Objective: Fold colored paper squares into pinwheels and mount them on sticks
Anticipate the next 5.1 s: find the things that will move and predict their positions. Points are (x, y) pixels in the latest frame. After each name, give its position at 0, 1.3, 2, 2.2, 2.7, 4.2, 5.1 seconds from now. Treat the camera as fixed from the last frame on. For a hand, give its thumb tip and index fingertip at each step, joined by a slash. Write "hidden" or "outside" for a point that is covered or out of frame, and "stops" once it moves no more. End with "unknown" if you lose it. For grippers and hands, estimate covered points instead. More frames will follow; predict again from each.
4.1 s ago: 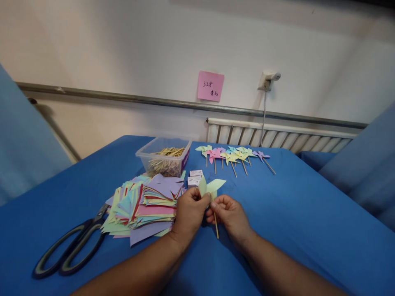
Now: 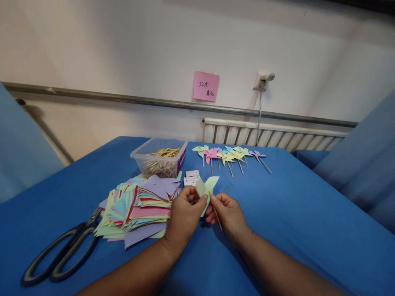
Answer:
light green paper pinwheel on a stick: (207, 192) (207, 191) (192, 184) (196, 177) (255, 156) (248, 154) (247, 153)
left hand: (209, 195)/(204, 194) (206, 191)/(206, 203) (194, 183)/(188, 196) (200, 185)/(198, 191) (207, 199)/(207, 199) (210, 202)/(210, 204) (210, 202)/(210, 204)
right hand: (211, 196)/(211, 206) (205, 201)/(201, 211) (194, 214)/(200, 215) (200, 203)/(205, 209) (256, 170)/(257, 172) stops

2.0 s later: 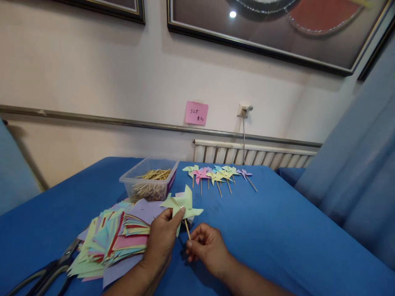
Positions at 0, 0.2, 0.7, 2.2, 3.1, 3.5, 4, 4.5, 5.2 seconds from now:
light green paper pinwheel on a stick: (183, 209) (187, 202) (243, 177) (237, 175) (236, 174) (233, 176) stops
left hand: (186, 208)/(179, 221) (191, 209)/(189, 215) (198, 224)/(198, 224) (201, 226)/(200, 229) stops
right hand: (184, 241)/(190, 242) (191, 228)/(196, 235) (245, 191)/(246, 193) (243, 188)/(245, 189) (243, 191)/(247, 190) (241, 191)/(244, 192) (240, 190)/(242, 193) (240, 187)/(242, 192) (206, 207)/(203, 214)

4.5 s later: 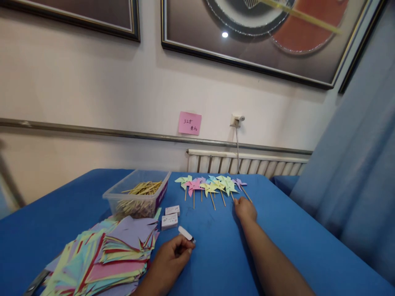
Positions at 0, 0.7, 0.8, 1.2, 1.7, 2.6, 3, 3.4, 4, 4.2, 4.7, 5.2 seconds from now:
small white open box of pins: (186, 236) (186, 236) (186, 236) (185, 238) (186, 239) (183, 243) (176, 256) (172, 268) stops
purple slit paper square: (135, 230) (135, 230) (135, 230) (135, 230) (135, 230) (135, 230) (135, 230) (135, 230) (135, 230) (135, 230) (138, 234) (129, 219)
left hand: (192, 250)/(193, 252) (191, 251)/(192, 254) (191, 252)/(192, 255) (190, 254)/(192, 255) (190, 252)/(191, 255) (188, 253)/(188, 252) (181, 245)/(184, 240) (148, 247)/(148, 232) (144, 235)/(143, 230) (133, 250)/(143, 232) (138, 240)/(146, 238) (129, 217)/(128, 217)
right hand: (236, 199)/(238, 204) (199, 224)/(196, 233) (195, 229)/(194, 234) (192, 236)/(194, 235) (195, 240)/(193, 234) (193, 234)/(193, 236) (198, 231)/(198, 227) (196, 234)/(195, 232) (196, 237)/(194, 236) (195, 237)/(194, 236) (195, 237)/(194, 237) (199, 234)/(197, 231)

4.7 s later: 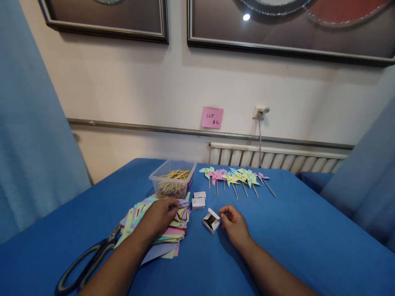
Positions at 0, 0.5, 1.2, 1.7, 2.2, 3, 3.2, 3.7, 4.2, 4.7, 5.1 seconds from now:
purple slit paper square: (178, 204) (173, 191) (207, 213) (210, 222) (215, 208) (200, 209) (200, 210) (200, 212) (202, 213) stops
left hand: (177, 209)/(182, 209) (171, 190)/(169, 191) (200, 207)/(201, 206) (200, 209)/(204, 210) (204, 212)/(210, 207) (198, 209)/(200, 203) (198, 209)/(200, 204) (199, 209)/(200, 202) (202, 212)/(204, 205) (207, 216)/(208, 208) (210, 219)/(210, 211)
right hand: (220, 215)/(219, 215) (225, 212)/(222, 209) (221, 215)/(221, 205) (220, 213)/(216, 219) (223, 211)/(222, 210) (222, 213)/(222, 210) (221, 213)/(222, 210) (216, 222)/(221, 201) (211, 233)/(208, 222) (214, 224)/(214, 231) (214, 223)/(215, 231)

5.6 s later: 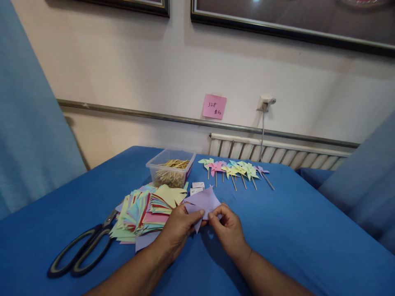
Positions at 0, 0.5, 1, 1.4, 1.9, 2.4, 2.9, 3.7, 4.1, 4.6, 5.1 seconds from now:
purple slit paper square: (202, 205) (202, 205) (202, 205) (202, 206) (207, 220) (209, 222) (210, 216) (202, 204) (204, 206) (206, 208) (205, 209)
left hand: (209, 213)/(207, 208) (208, 211)/(207, 207) (208, 212)/(207, 211) (207, 211)/(206, 210) (206, 221)/(207, 212) (207, 221)/(206, 209) (211, 217)/(212, 220) (203, 206)/(204, 210) (207, 211)/(205, 216) stops
right hand: (210, 214)/(212, 221) (210, 214)/(210, 223) (209, 215)/(210, 223) (208, 215)/(210, 224) (211, 213)/(216, 198) (208, 217)/(211, 205) (213, 211)/(216, 204) (208, 220)/(207, 221) (209, 216)/(211, 221) (211, 217)/(214, 223) (209, 218)/(213, 224)

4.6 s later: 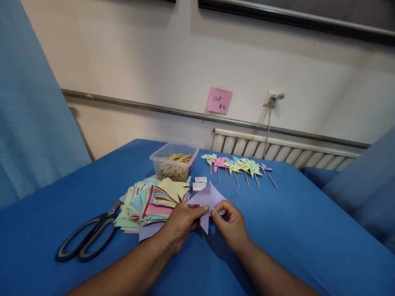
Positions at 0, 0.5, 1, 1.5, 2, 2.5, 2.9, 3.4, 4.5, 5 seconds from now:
purple slit paper square: (208, 202) (207, 203) (206, 203) (208, 219) (209, 221) (218, 207) (217, 207) (217, 206) (202, 197) (208, 200)
left hand: (211, 207)/(211, 209) (211, 208)/(209, 212) (209, 208)/(207, 215) (207, 223)/(210, 224) (205, 224)/(209, 225) (214, 210)/(216, 206) (213, 209)/(215, 204) (214, 210)/(215, 203) (199, 197)/(201, 190) (208, 204)/(209, 198)
right hand: (213, 211)/(216, 217) (211, 212)/(215, 218) (210, 212)/(213, 216) (210, 217)/(208, 210) (208, 220)/(212, 207) (219, 204)/(222, 196) (217, 205)/(220, 197) (218, 204)/(222, 197) (209, 220)/(206, 208) (215, 208)/(216, 213)

